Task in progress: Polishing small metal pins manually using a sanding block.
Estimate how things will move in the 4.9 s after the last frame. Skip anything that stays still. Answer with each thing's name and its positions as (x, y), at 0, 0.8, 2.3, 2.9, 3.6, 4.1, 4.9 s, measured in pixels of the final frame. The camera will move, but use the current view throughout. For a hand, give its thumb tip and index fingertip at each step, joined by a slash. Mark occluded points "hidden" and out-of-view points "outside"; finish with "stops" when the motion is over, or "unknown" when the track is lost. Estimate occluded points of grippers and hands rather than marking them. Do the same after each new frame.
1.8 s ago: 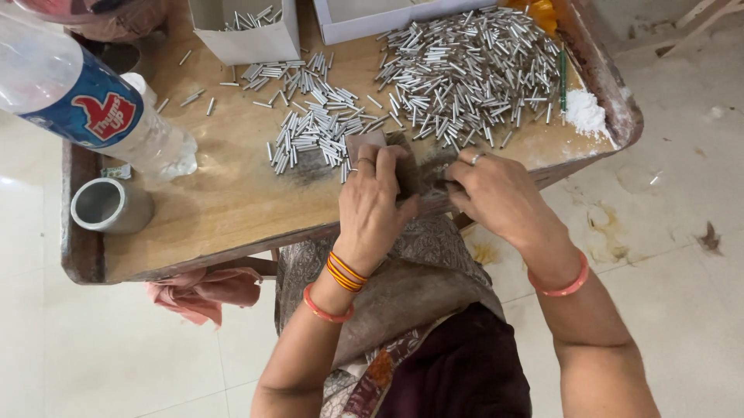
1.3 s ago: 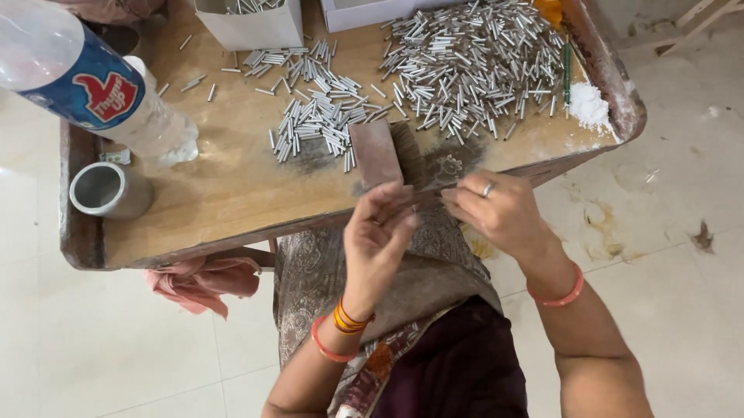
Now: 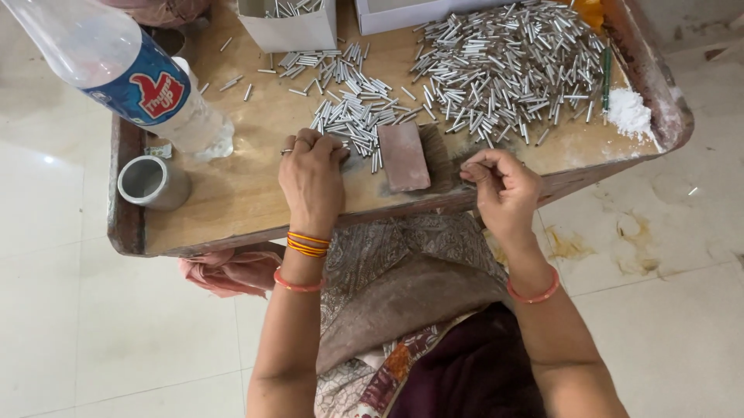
small silver metal pin: hidden (434, 226) (417, 237) hidden hidden hidden hidden
left hand: (345, 153)/(337, 149) (430, 231)/(381, 195) (412, 238)/(365, 213) (440, 187)/(421, 134) (435, 154)/(432, 138) (445, 183)/(435, 130) (452, 211)/(424, 172)
right hand: (471, 161)/(471, 158) (446, 225)/(446, 220) (431, 241)/(425, 232) (495, 152)/(488, 111) (445, 159)/(445, 145) (480, 169)/(485, 161) (463, 222)/(467, 216)

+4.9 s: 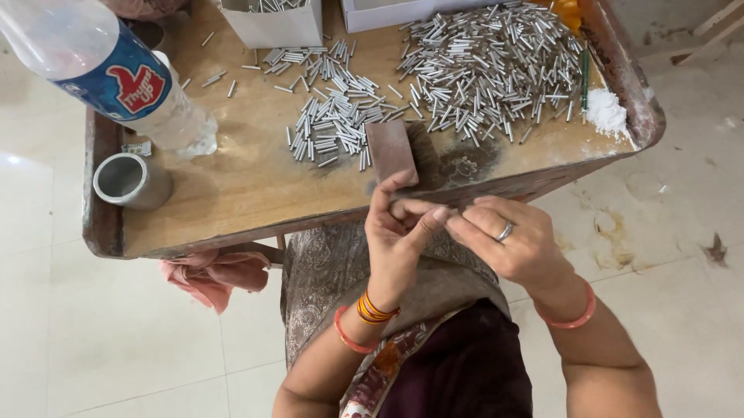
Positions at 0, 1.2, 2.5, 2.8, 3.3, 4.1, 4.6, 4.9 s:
small silver metal pin: hidden (421, 220) (412, 236) (408, 233) hidden hidden hidden hidden
left hand: (439, 214)/(411, 175) (414, 227)/(403, 205) (405, 237)/(358, 212) (405, 236)/(366, 217) (429, 186)/(407, 135) (427, 169)/(421, 157) (432, 191)/(419, 140) (410, 217)/(399, 197)
right hand: (451, 224)/(455, 218) (439, 217)/(436, 214) (419, 243)/(417, 230) (422, 239)/(417, 226) (470, 150)/(461, 110) (433, 178)/(437, 160) (469, 185)/(473, 166) (460, 194)/(462, 187)

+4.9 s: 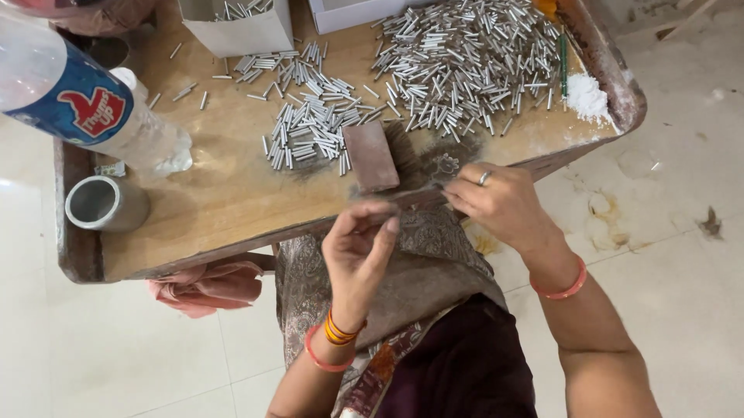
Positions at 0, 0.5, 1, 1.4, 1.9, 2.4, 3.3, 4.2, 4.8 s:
small silver metal pin: hidden hidden hidden hidden (410, 233) (409, 234) (400, 246) hidden hidden
left hand: (399, 226)/(386, 207) (408, 223)/(384, 194) (328, 181)/(329, 176) (310, 166)/(313, 158) (405, 240)/(376, 207) (398, 234)/(355, 218) (397, 247)/(346, 223) (406, 242)/(411, 238) (400, 236)/(401, 246)
right hand: (450, 198)/(451, 191) (419, 246)/(425, 222) (450, 173)/(447, 173) (445, 171)/(445, 167) (426, 227)/(425, 223) (419, 232)/(422, 221) (413, 249)/(409, 237) (417, 234)/(417, 229) (418, 239)/(417, 228)

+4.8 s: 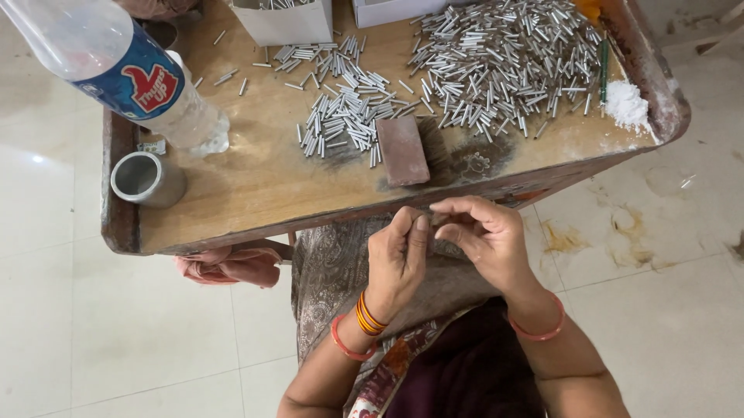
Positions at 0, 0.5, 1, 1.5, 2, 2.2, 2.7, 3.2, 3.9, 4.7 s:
left hand: (424, 218)/(424, 228) (400, 218)/(409, 211) (415, 225)/(407, 210) (417, 232)/(388, 218) (411, 222)/(385, 210) (410, 222)/(388, 212) (398, 192)/(376, 155) (425, 176)/(411, 121) (441, 195)/(442, 92) (438, 181)/(440, 84)
right hand: (441, 222)/(441, 212) (457, 181)/(463, 186) (436, 236)/(442, 203) (430, 240)/(430, 228) (424, 246)/(438, 205) (432, 229)/(434, 207) (430, 190)/(441, 138) (440, 178)/(426, 126) (495, 111)/(461, 92) (479, 101)/(449, 66)

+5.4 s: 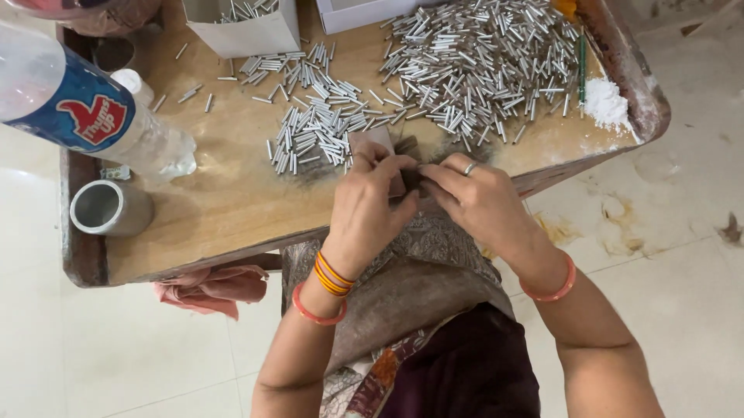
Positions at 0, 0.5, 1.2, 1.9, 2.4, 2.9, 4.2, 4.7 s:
small silver metal pin: hidden hidden hidden hidden hidden (407, 233) (391, 244) (397, 254)
left hand: (410, 193)/(410, 160) (414, 186)/(410, 171) (402, 225)/(390, 200) (403, 235)/(386, 206) (305, 161)/(303, 153) (400, 238)/(396, 229) (387, 245)/(339, 223) (389, 253)/(339, 227)
right hand: (427, 189)/(423, 171) (423, 187)/(424, 173) (450, 195)/(455, 188) (416, 248)/(416, 232) (452, 168)/(451, 166) (431, 231)/(427, 227) (403, 254)/(401, 238) (409, 259)/(402, 241)

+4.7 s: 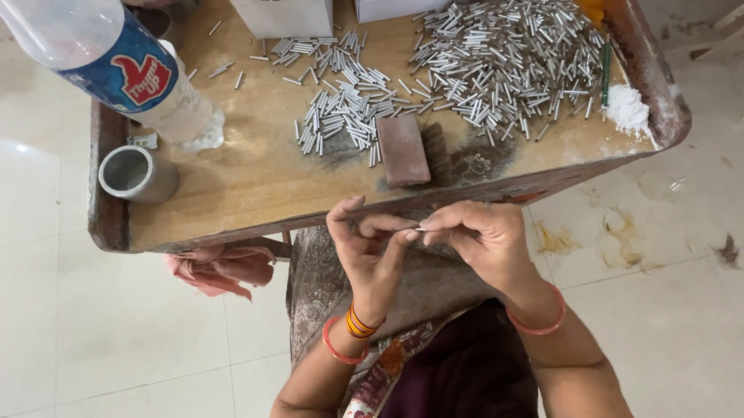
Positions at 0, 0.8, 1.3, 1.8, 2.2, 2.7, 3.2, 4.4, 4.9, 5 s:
left hand: (410, 229)/(362, 200) (430, 182)/(409, 132) (431, 150)/(429, 123) (431, 147)/(427, 135) (436, 182)/(421, 121) (448, 205)/(420, 162) (424, 214)/(412, 186) (433, 215)/(392, 182) (419, 211)/(381, 194) (419, 212)/(381, 194)
right hand: (430, 235)/(426, 216) (476, 149)/(477, 104) (442, 146)/(438, 133) (459, 147)/(465, 135) (475, 170)/(479, 148) (459, 207)/(462, 201) (438, 213)/(441, 207) (450, 206)/(450, 203) (448, 214)/(447, 203) (447, 217)/(445, 204)

